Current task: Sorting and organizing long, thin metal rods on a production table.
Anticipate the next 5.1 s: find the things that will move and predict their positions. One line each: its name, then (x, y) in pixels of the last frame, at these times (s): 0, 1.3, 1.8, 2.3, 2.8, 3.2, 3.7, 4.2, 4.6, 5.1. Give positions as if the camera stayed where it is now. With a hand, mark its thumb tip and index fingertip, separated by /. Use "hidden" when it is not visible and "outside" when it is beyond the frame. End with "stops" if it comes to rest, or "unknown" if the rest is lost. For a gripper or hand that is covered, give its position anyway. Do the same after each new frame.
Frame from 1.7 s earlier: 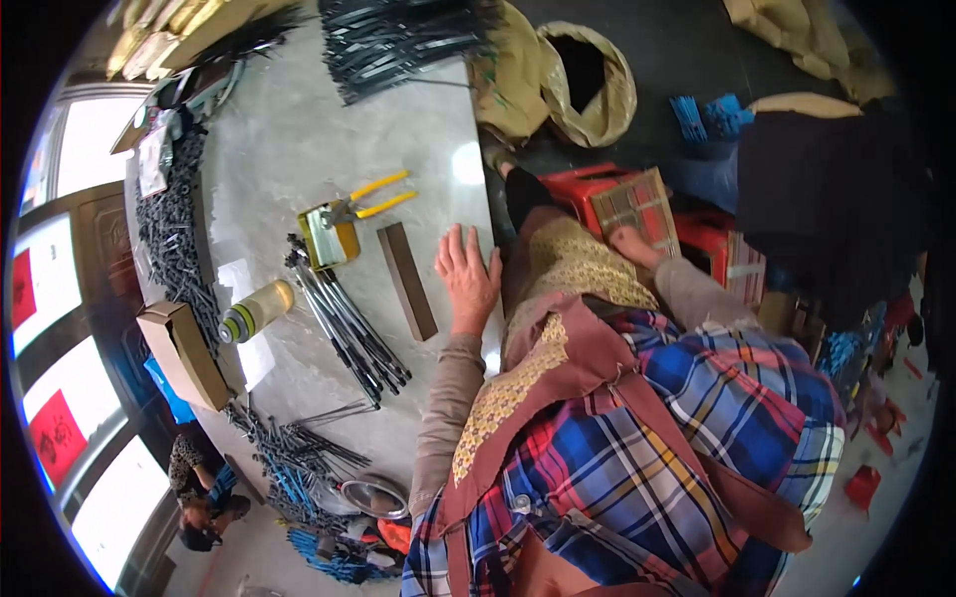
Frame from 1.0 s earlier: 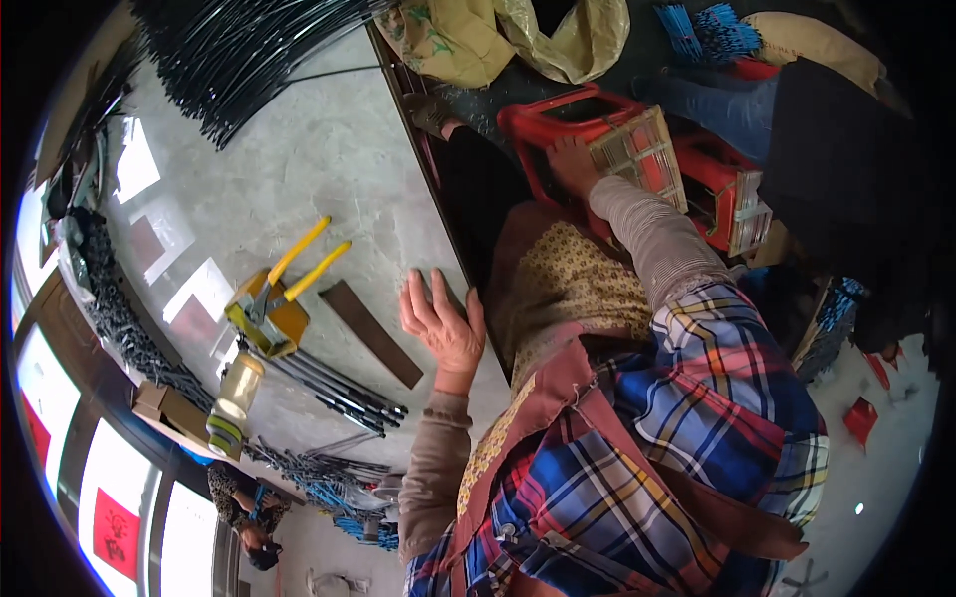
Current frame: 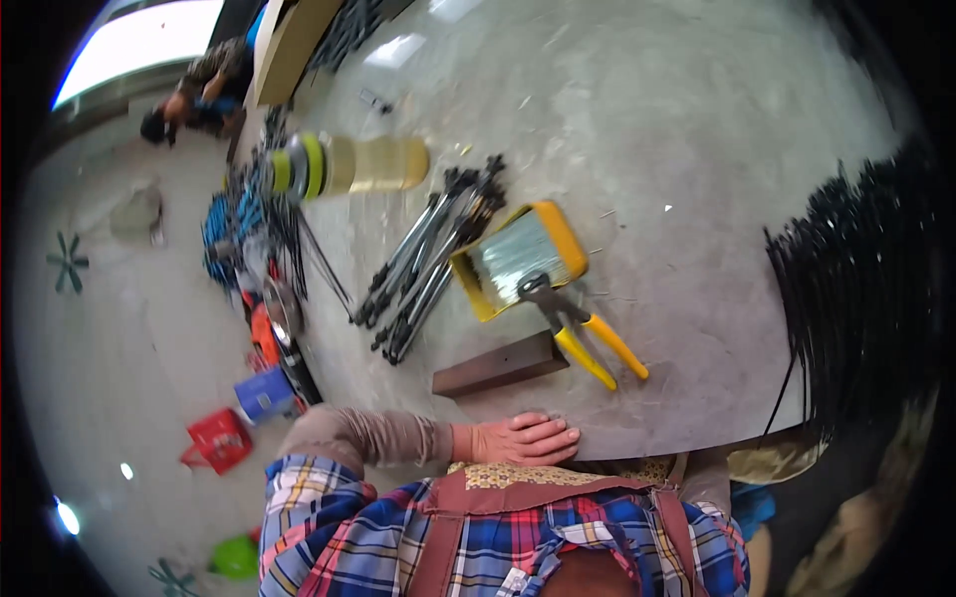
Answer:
clear water bottle with green lid: (347, 164) (347, 164) (347, 164) (347, 164) (362, 89) (332, 107) (317, 99) (317, 69) (325, 56) (335, 41)
left hand: (540, 451)/(573, 447) (428, 395)/(388, 384) (416, 323)/(337, 311) (415, 314)/(336, 297) (417, 314)/(346, 293) (419, 317)/(350, 294) stops
right hand: (642, 278)/(639, 278) (681, 443)/(682, 423) (438, 405)/(420, 349) (371, 147)/(360, 50) (378, 91)/(369, 26) (345, 98)/(334, 49) (315, 90)/(313, 53) (314, 55)/(298, 42) (322, 42)/(308, 31) (333, 30)/(317, 17)

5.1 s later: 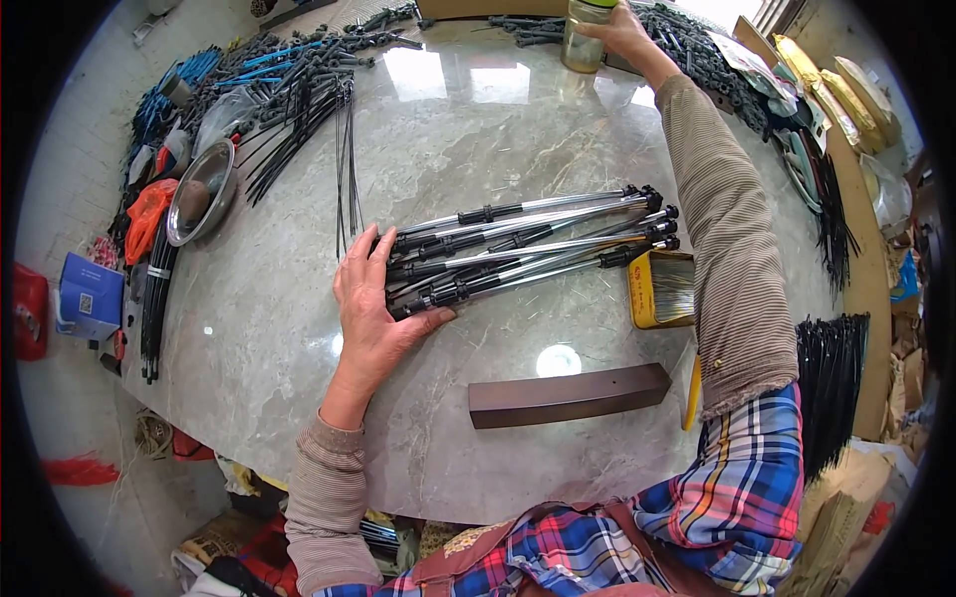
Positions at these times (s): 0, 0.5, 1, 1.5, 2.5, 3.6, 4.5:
clear water bottle with green lid: (587, 34) (593, 59) (593, 38) stops
small bunch of silver and black rods: (526, 248) (532, 249) (476, 234) (498, 191) (534, 73) (543, 75) (533, 78)
left hand: (448, 316)/(394, 231) (455, 307)/(397, 223) (447, 279)/(370, 212) (386, 405)/(330, 375) (376, 433)/(352, 409) stops
right hand: (575, 25)/(577, 7) (584, 40)/(585, 25) (572, 247)/(540, 185) (582, 204)/(568, 180) (575, 103)/(577, 64) (582, 93)/(590, 69) (573, 75)/(577, 69)

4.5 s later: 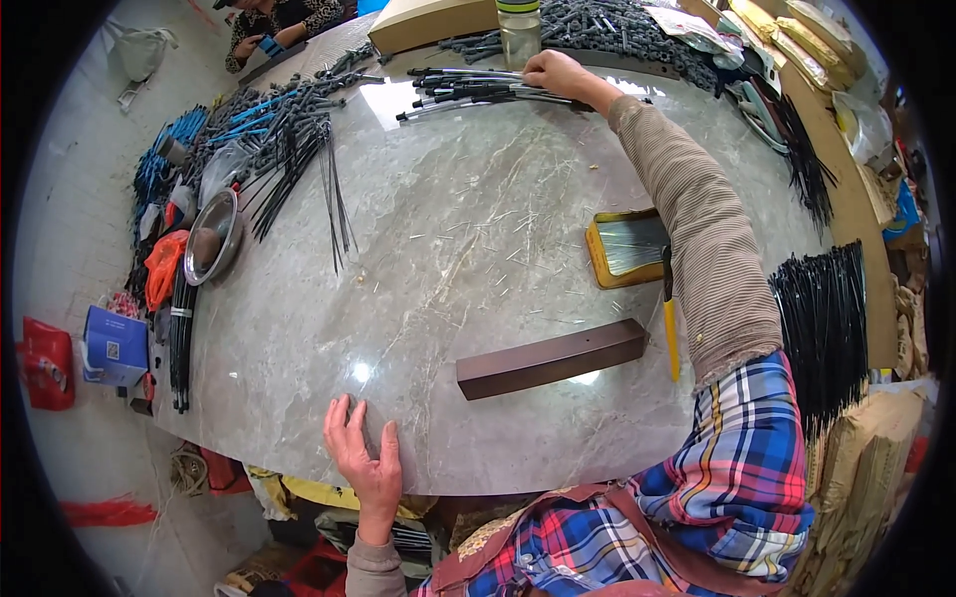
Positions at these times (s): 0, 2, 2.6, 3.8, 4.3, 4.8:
small bunch of silver and black rods: (485, 90) (490, 98) (512, 95) (504, 103) (502, 94) (516, 96)
silver rod with black ends: hidden (499, 120) (538, 140) (492, 124) (492, 124) hidden
right hand: (520, 79)/(524, 72) (541, 112)/(544, 88) (615, 149)/(630, 133) (573, 139)/(572, 117) (573, 112)/(567, 98) (635, 48)/(627, 53)

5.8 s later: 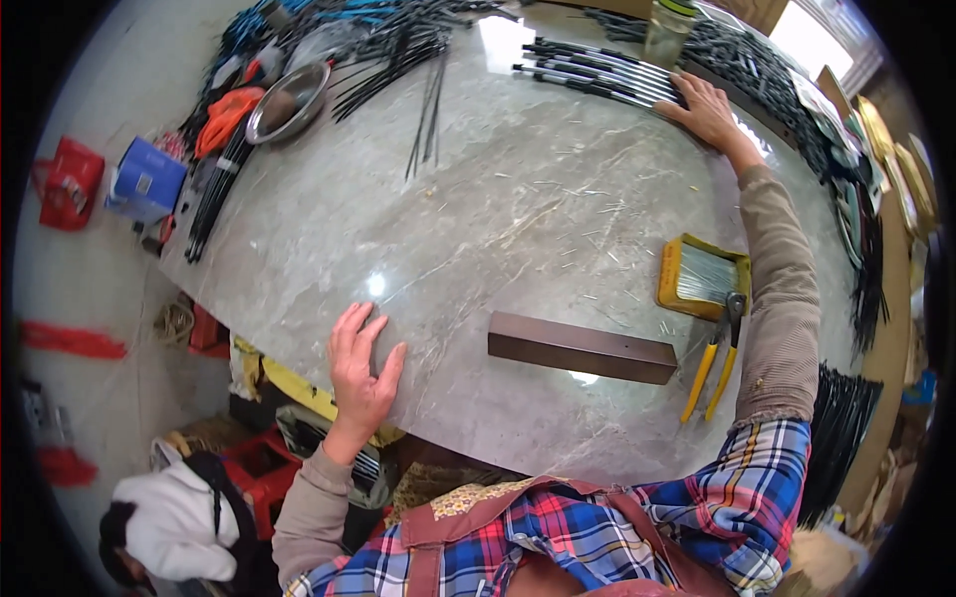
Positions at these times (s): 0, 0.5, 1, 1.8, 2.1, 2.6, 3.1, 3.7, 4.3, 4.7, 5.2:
small bunch of silver and black rods: (600, 72) (605, 91) stops
large bundle of silver and black rods: hidden (329, 452) (329, 452) (329, 452) (329, 452) (343, 448) (352, 452) (349, 451) stops
left hand: (394, 351)/(380, 321) (414, 338)/(392, 315) (396, 396)/(382, 391) (388, 488)/(386, 482) (356, 448)/(351, 444) (369, 468)/(366, 468) (358, 463)/(359, 467) (346, 462)/(353, 464) stops
right hand: (658, 105)/(674, 73) (688, 100)/(682, 75) (558, 122)/(534, 78) (384, 487)/(379, 471) (351, 468)/(350, 455) (364, 450)/(374, 421) (350, 442)/(364, 421) (353, 446)/(364, 425) (353, 450)/(367, 434) (346, 451)/(358, 443) (343, 455)/(360, 441)

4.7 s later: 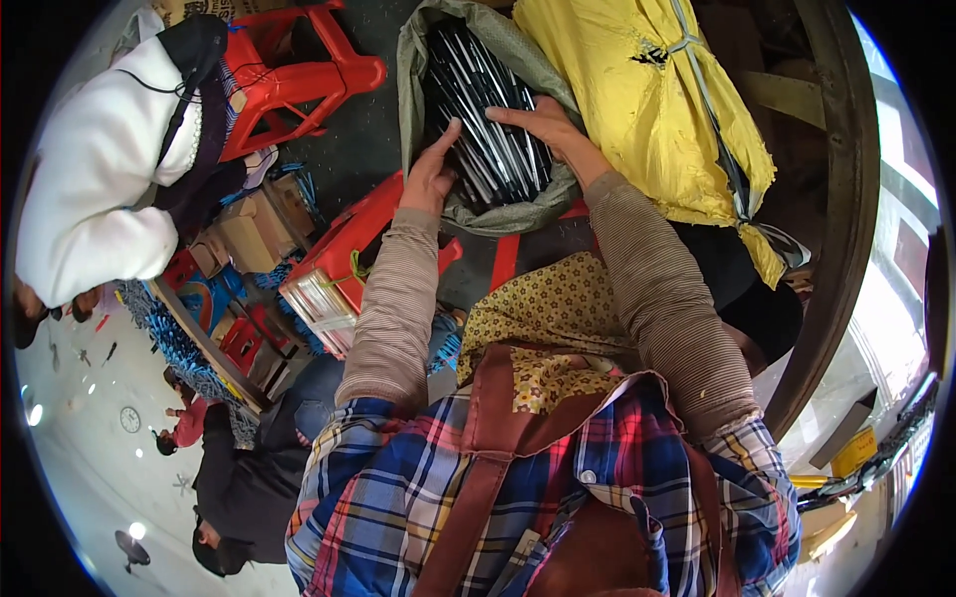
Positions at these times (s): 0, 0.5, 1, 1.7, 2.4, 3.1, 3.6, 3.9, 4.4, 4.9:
large bundle of silver and black rods: (485, 116) (481, 117) (480, 120) (477, 135) (482, 187) (469, 208) (462, 189) (471, 195) (441, 236) (418, 284)
left hand: (461, 123)/(465, 122) (459, 115)/(471, 120) (443, 92)/(464, 97) (453, 113)/(470, 111) (481, 193)/(498, 184) (494, 233)/(497, 200) (465, 196)/(479, 179) (470, 216)/(479, 193) (456, 283)/(452, 235) (457, 351)/(434, 286)
right hand: (491, 116)/(501, 109) (483, 118)/(500, 106) (470, 95)/(490, 113) (464, 112)/(470, 121) (496, 200)/(507, 170) (516, 225)/(534, 181) (477, 198)/(498, 169) (484, 207)/(499, 182) (474, 270)/(499, 218) (469, 338)/(500, 275)

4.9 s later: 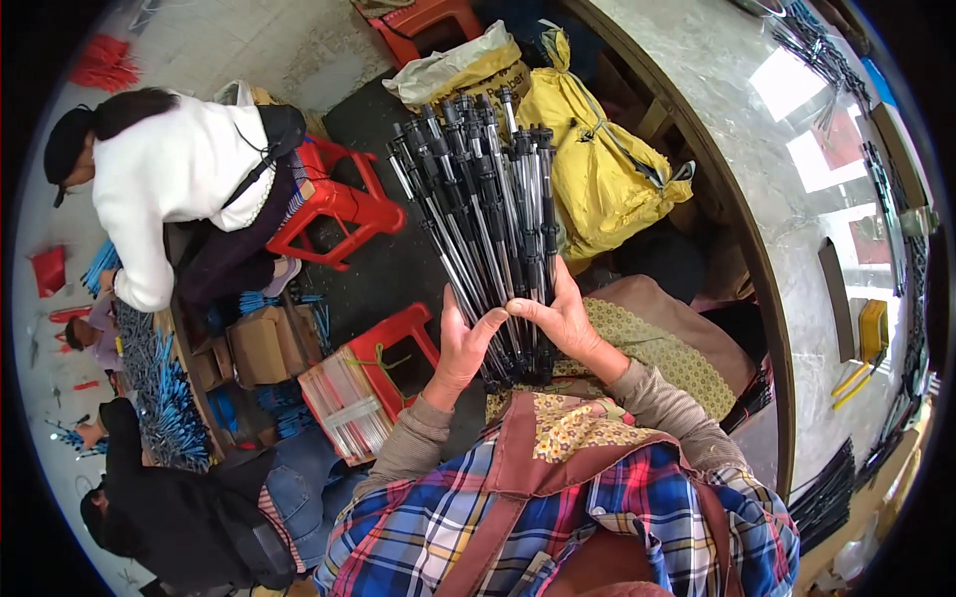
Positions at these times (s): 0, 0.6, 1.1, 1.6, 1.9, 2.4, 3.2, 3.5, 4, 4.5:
large bundle of silver and black rods: (482, 236) (677, 135) (911, 194) (921, 233) (896, 243) (891, 246) (895, 252) (893, 248) (897, 256) (900, 258)
left hand: (506, 304)/(483, 271) (614, 225)/(590, 154) (868, 173)/(878, 137) (920, 221)/(920, 214) (898, 232)/(899, 231) (887, 208)/(896, 220) (876, 219)/(891, 205) (864, 217)/(880, 200) (873, 242)/(881, 234) (866, 268)/(885, 257)
right hand: (512, 301)/(527, 262) (619, 218)/(639, 170) (864, 171)/(860, 152) (919, 230)/(912, 224) (899, 239)/(889, 232) (893, 225)/(877, 210) (890, 232)/(868, 209) (883, 220)/(864, 214) (887, 337)/(888, 339) (876, 329)/(877, 325)

